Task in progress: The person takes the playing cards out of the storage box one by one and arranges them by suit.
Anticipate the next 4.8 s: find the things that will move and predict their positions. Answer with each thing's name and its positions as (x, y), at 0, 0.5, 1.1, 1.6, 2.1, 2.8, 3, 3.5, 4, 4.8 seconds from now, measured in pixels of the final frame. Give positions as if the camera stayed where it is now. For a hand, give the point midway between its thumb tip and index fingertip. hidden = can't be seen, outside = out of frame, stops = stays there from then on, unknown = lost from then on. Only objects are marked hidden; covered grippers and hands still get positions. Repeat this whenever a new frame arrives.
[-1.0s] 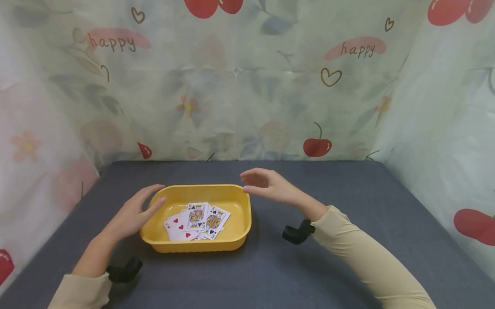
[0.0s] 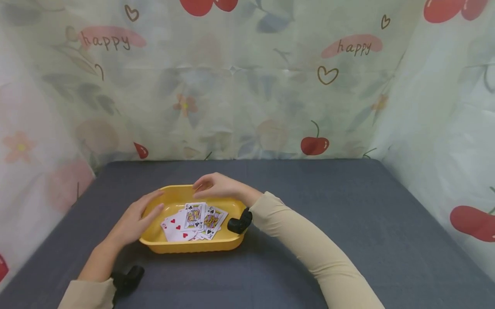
king of clubs playing card: (193, 215) (193, 215) (196, 225) (192, 217) (206, 202) (248, 179) (257, 177) (266, 181) (260, 183) (258, 186)
right hand: (197, 192) (191, 205) (195, 217) (195, 205) (209, 185) (249, 165) (258, 163) (266, 166) (262, 170) (262, 173)

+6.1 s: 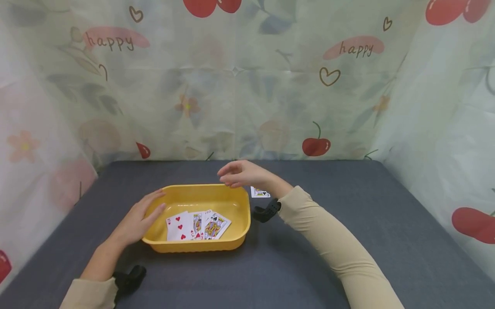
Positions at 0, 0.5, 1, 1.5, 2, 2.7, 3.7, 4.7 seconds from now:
three of hearts playing card: (180, 227) (180, 227) (180, 227) (180, 229) (179, 213) (226, 188) (285, 182) (285, 188)
right hand: (222, 177) (193, 195) (186, 208) (189, 215) (189, 196) (230, 172) (289, 170) (286, 170)

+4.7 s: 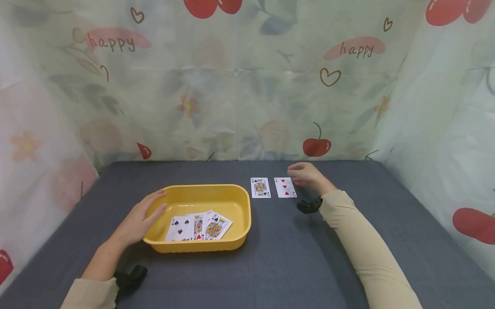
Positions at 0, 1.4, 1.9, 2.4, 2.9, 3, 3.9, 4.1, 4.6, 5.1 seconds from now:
five of spades playing card: (180, 230) (180, 230) (180, 230) (181, 228) (184, 213) (186, 211) (241, 185) (262, 181) (300, 179) (310, 184)
right hand: (287, 170) (189, 201) (190, 218) (193, 218) (200, 205) (201, 203) (246, 176) (265, 171) (303, 169) (313, 174)

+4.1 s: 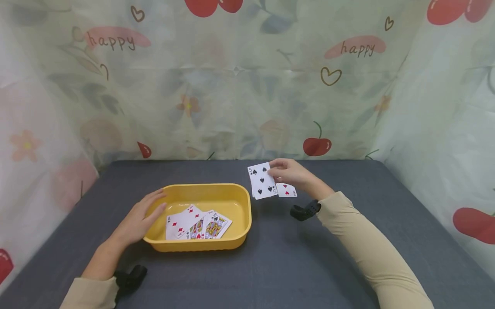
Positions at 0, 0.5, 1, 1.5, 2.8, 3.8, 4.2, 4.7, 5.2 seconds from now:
five of spades playing card: (262, 180) (300, 179) (310, 184) stops
right hand: (265, 170) (303, 169) (313, 174) (312, 175) (242, 176) (186, 203) (185, 210) (189, 217) (193, 209)

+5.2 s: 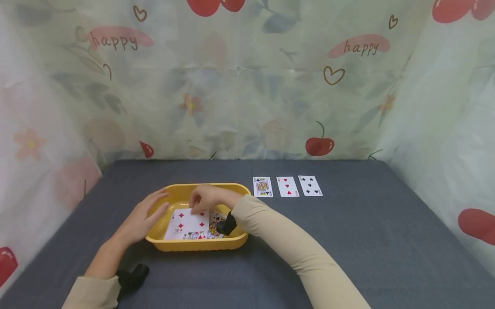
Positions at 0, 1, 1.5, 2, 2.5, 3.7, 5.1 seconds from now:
four of diamonds playing card: (191, 221) (225, 190) (251, 185) (295, 176) (330, 181) (335, 185) (335, 185)
right hand: (195, 209) (231, 182) (258, 177) (301, 172) (336, 176) (289, 169) (192, 195)

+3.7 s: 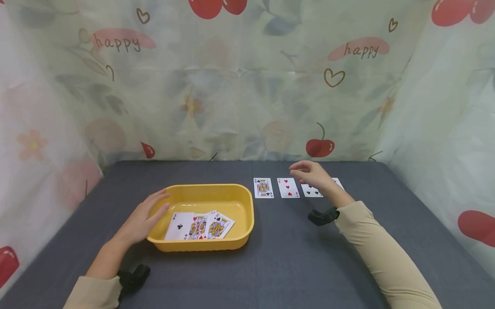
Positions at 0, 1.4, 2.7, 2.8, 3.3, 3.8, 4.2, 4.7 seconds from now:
ace of clubs playing card: (179, 227) (179, 227) (174, 224) (174, 222) (194, 210) (221, 197) (248, 189) (269, 198)
right hand: (290, 170) (193, 196) (189, 213) (189, 210) (203, 193) (229, 181) (255, 175) (275, 184)

